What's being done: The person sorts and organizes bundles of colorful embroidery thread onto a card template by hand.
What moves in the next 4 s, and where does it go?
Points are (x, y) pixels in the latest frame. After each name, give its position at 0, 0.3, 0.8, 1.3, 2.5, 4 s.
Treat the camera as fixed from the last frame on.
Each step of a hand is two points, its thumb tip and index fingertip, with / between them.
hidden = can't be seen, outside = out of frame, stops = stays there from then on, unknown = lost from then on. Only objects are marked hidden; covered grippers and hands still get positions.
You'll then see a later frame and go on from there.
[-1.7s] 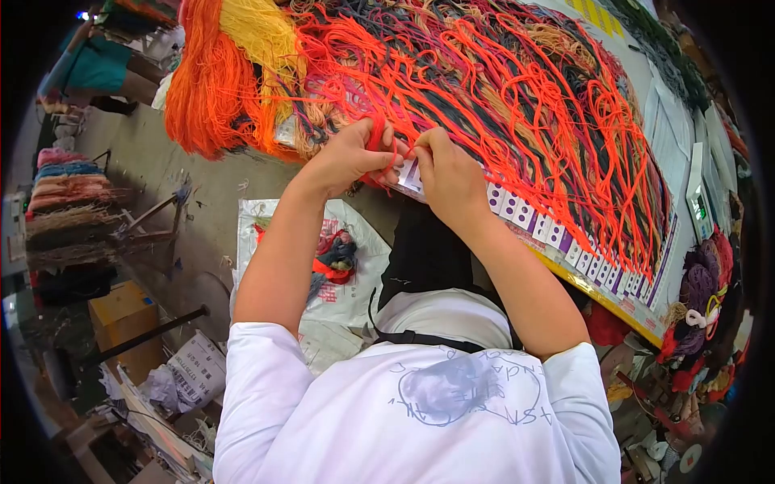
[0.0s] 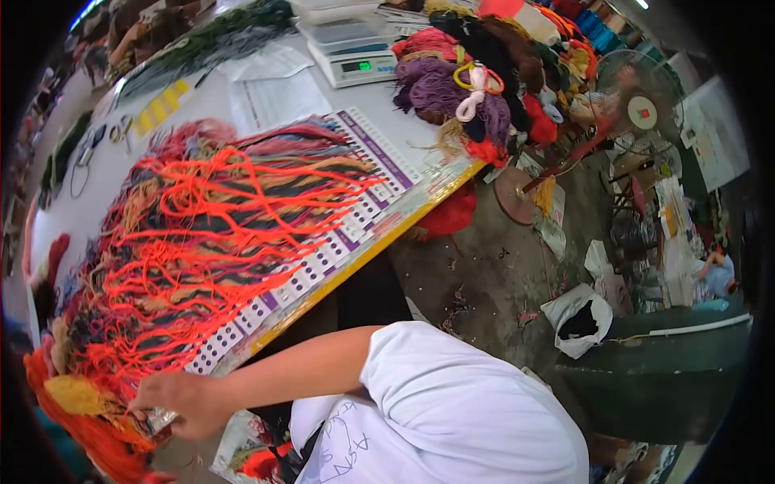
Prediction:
red embroidery thread bundle: hidden (314, 387) (493, 160) (482, 152) (490, 148) outside

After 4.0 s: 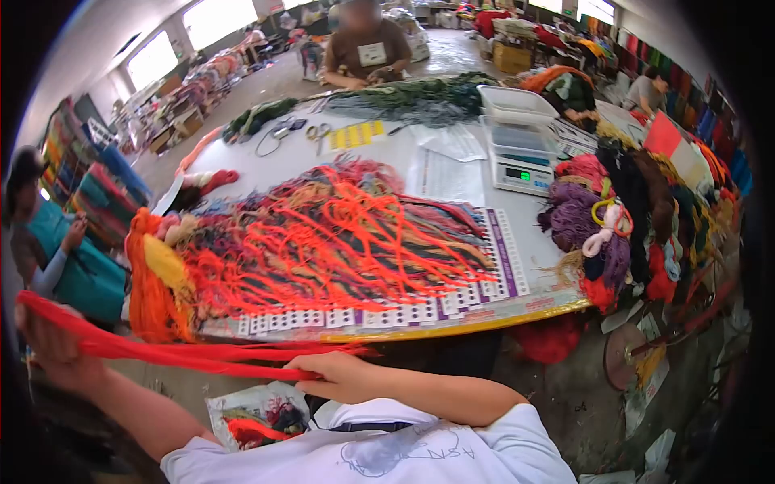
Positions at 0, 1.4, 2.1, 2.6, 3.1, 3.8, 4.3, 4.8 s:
red embroidery thread bundle: (170, 355) (222, 340) (215, 330) (220, 341) (158, 380) (223, 320) (206, 331) (212, 308)
red thread strand: hidden hidden hidden (276, 338) (257, 328) (239, 317) (223, 318) (232, 311)
left hand: (28, 320)/(31, 330) (215, 334)/(230, 328) (220, 334)/(224, 321) (187, 346)/(199, 351) (110, 359)/(114, 360) (235, 324)/(240, 324) (200, 310)/(200, 311) (228, 312)/(225, 310)
right hand: (307, 394)/(291, 372) (231, 340)/(233, 339) (233, 338)/(232, 340) (308, 279)/(302, 285) (557, 157)/(549, 148) (243, 322)/(244, 320) (249, 322)/(249, 319) (238, 317)/(239, 310)

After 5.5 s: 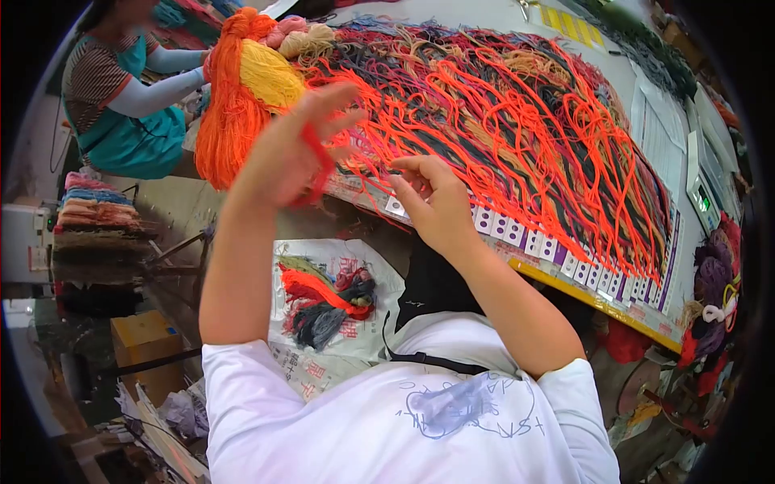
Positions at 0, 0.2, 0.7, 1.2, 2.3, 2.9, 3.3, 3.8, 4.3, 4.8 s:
red embroidery thread bundle: (320, 157) (371, 202) (375, 203) (374, 212) (289, 216) (392, 185) (344, 188) (372, 161) (286, 123) (406, 206)
red thread strand: hidden hidden hidden hidden (428, 188) (423, 198) (390, 176) (421, 180) (384, 153) hidden
left hand: (315, 96)/(340, 84) (372, 146)/(415, 134) (367, 148)/(433, 147) (375, 163)/(416, 147) (357, 191)/(368, 184) (416, 199)/(418, 201) (331, 157)/(336, 153) (401, 171)/(392, 170) (305, 89)/(305, 70) (408, 163)/(459, 166)
right hand: (393, 185)/(399, 169) (372, 184)/(374, 175) (399, 181)/(393, 180) (400, 174)/(396, 180) (481, 178)/(478, 177) (430, 208)/(431, 203) (443, 204)/(446, 202) (436, 188)/(440, 181) (435, 194)/(438, 183) (435, 195)/(428, 194)

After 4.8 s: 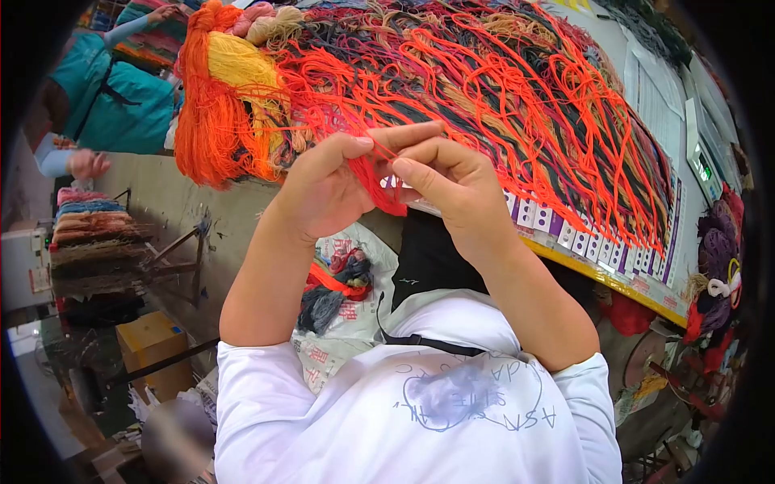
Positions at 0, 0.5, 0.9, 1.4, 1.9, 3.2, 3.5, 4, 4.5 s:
red embroidery thread bundle: (373, 181) (365, 180) (334, 188) (261, 203) (385, 165) (335, 155) (384, 148) (239, 134) (400, 197)
red thread strand: hidden hidden (473, 219) (441, 188) (419, 168) (406, 161) (424, 160) hidden hidden
left hand: (368, 134)/(432, 133) (376, 137)/(424, 142) (278, 134)/(272, 163) (242, 161)/(258, 146) (406, 173)/(412, 171) (341, 126)/(349, 103) (414, 161)/(419, 128) (202, 62)/(203, 51) (423, 137)/(462, 132)
right hand: (403, 166)/(397, 166) (411, 169)/(402, 174) (576, 156)/(565, 155) (673, 171)/(667, 156) (423, 177)/(426, 175) (441, 174)/(445, 160) (435, 166)/(428, 132) (443, 173)/(436, 148) (416, 169)/(411, 170)

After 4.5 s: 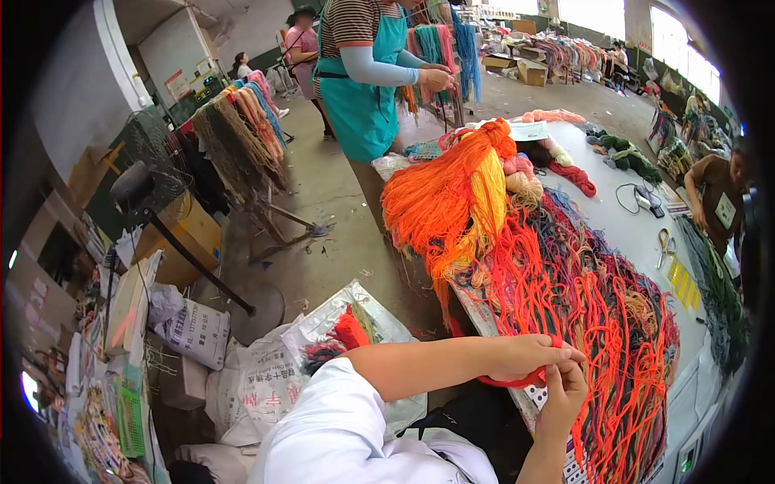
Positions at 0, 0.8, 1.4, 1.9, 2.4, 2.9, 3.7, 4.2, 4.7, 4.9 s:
red embroidery thread bundle: (533, 369) (535, 366) (431, 291) (515, 349) (527, 353) (523, 330) (523, 345) (479, 282) (535, 380) (536, 386)
red thread strand: hidden (552, 363) outside (537, 371) (539, 371) (538, 362) (560, 357) (530, 319) hidden hidden
left hand: (571, 352)/(581, 360) (562, 335)/(574, 361) (394, 211)/(394, 220) (529, 368)/(530, 366) (532, 371)/(531, 376) (531, 345)/(529, 345) (540, 341)/(547, 336) (509, 230)/(502, 228) (566, 356)/(573, 370) (563, 364)/(574, 379)

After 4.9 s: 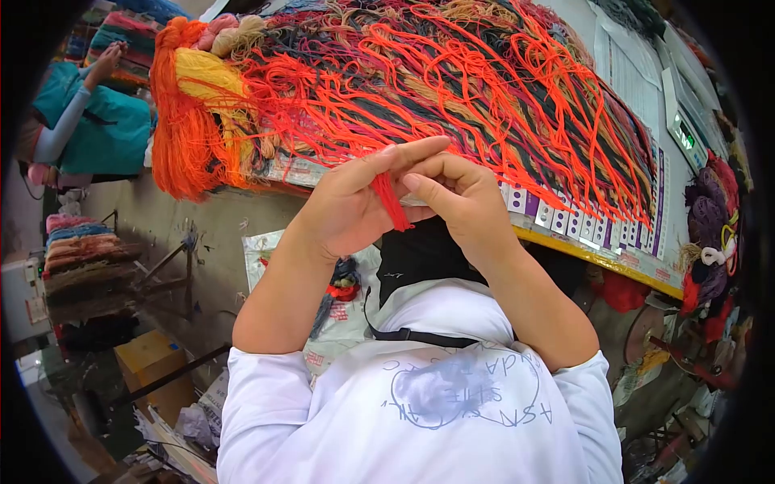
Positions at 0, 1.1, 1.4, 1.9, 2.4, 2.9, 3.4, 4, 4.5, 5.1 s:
red embroidery thread bundle: (390, 200) (345, 199) (276, 212) (355, 175) (390, 166) (379, 158) (361, 161) (243, 144) (414, 194) (403, 200)
red thread strand: hidden (478, 180) (690, 280) (434, 160) (426, 167) (424, 165) (421, 150) (351, 133) hidden hidden
left hand: (393, 144)/(441, 142) (280, 152)/(299, 152) (146, 207)/(148, 207) (384, 174)/(393, 166) (415, 176)/(421, 175) (407, 165)/(406, 165) (381, 144)/(379, 141) (218, 74)/(211, 76) (416, 136)/(460, 140) (403, 143)/(454, 147)
right hand: (409, 179)/(404, 179) (552, 165)/(546, 165) (739, 274)/(738, 285) (474, 149)/(475, 153) (433, 176)/(439, 172) (441, 182)/(440, 173) (442, 168)/(449, 166) (441, 172)/(447, 164) (417, 180)/(420, 175) (438, 171)/(432, 172)

